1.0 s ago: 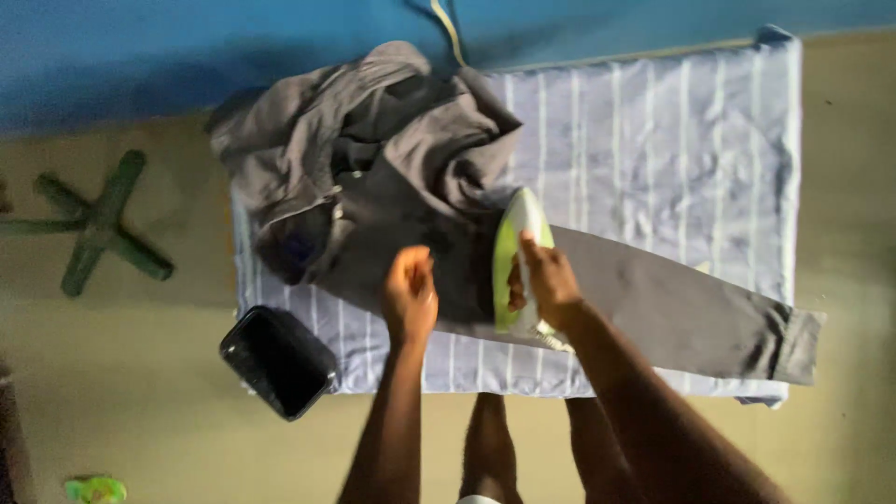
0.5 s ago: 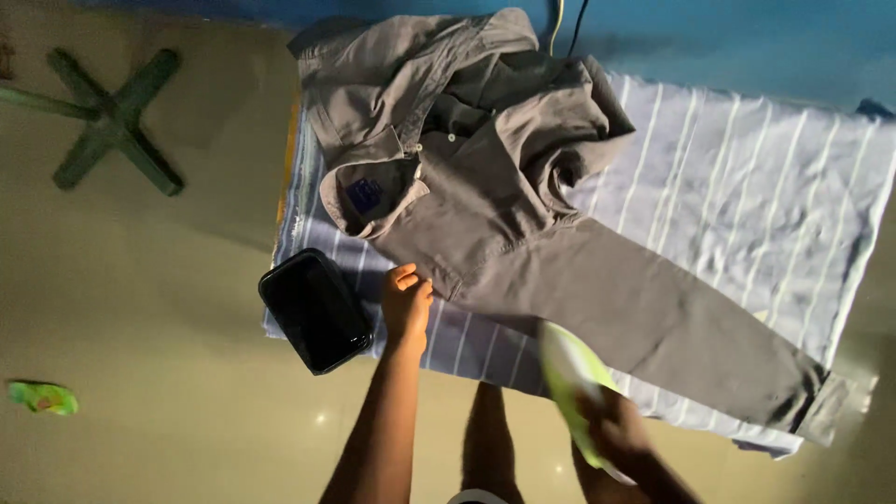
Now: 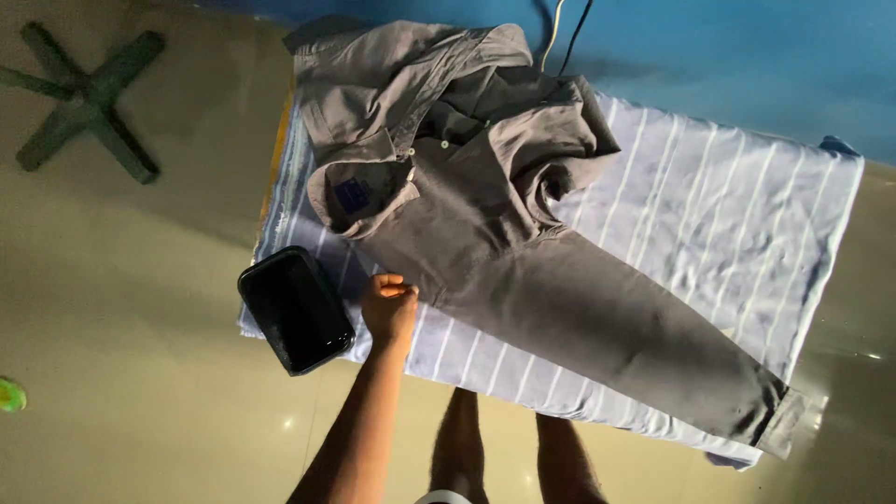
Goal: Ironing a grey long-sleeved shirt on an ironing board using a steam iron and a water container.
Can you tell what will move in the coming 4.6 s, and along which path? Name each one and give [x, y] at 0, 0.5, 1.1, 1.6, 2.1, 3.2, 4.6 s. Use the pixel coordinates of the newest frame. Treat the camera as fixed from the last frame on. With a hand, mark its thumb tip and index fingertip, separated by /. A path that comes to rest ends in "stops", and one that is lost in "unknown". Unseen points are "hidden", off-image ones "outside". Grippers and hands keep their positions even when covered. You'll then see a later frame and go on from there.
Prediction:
green and white steam iron: [564, 354] [558, 302] [447, 237] [718, 292] [789, 248] [848, 236] [848, 236]
grey long-sleeved shirt: [490, 213] [490, 213] [490, 213] [468, 198] [477, 199] [303, 156] [509, 180]
left hand: [415, 287]/[401, 279] [396, 252]/[383, 241] [363, 235]/[342, 228] [352, 188]/[333, 189] [331, 184]/[324, 172] outside [594, 271]/[592, 255]
right hand: [672, 470]/[676, 468] [539, 307]/[563, 302] [416, 247]/[452, 248] [716, 292]/[748, 300] [787, 281]/[799, 265] [623, 406]/[613, 390] [778, 393]/[782, 396]

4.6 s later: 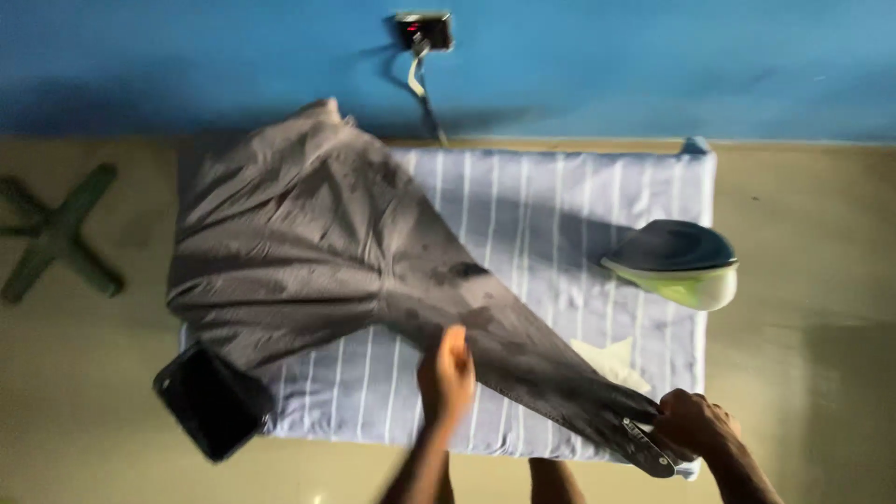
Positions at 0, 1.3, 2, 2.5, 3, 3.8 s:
green and white steam iron: [675, 265] [644, 256] [447, 248] [588, 302] [655, 192] [662, 243]
grey long-sleeved shirt: [371, 266] [319, 241] stops
black plastic water container: [213, 400] [213, 400] [213, 400] [201, 384] [249, 436] [487, 416]
left hand: [458, 342]/[454, 328] [546, 403]/[537, 386] [391, 431]/[399, 413] [254, 400]/[256, 393] [292, 450]/[288, 444] [483, 429]/[476, 421]
right hand: [654, 419]/[661, 419] [641, 300]/[666, 275] [429, 253]/[455, 236] [582, 293]/[607, 277] [663, 220]/[670, 191] [580, 373]/[556, 363]

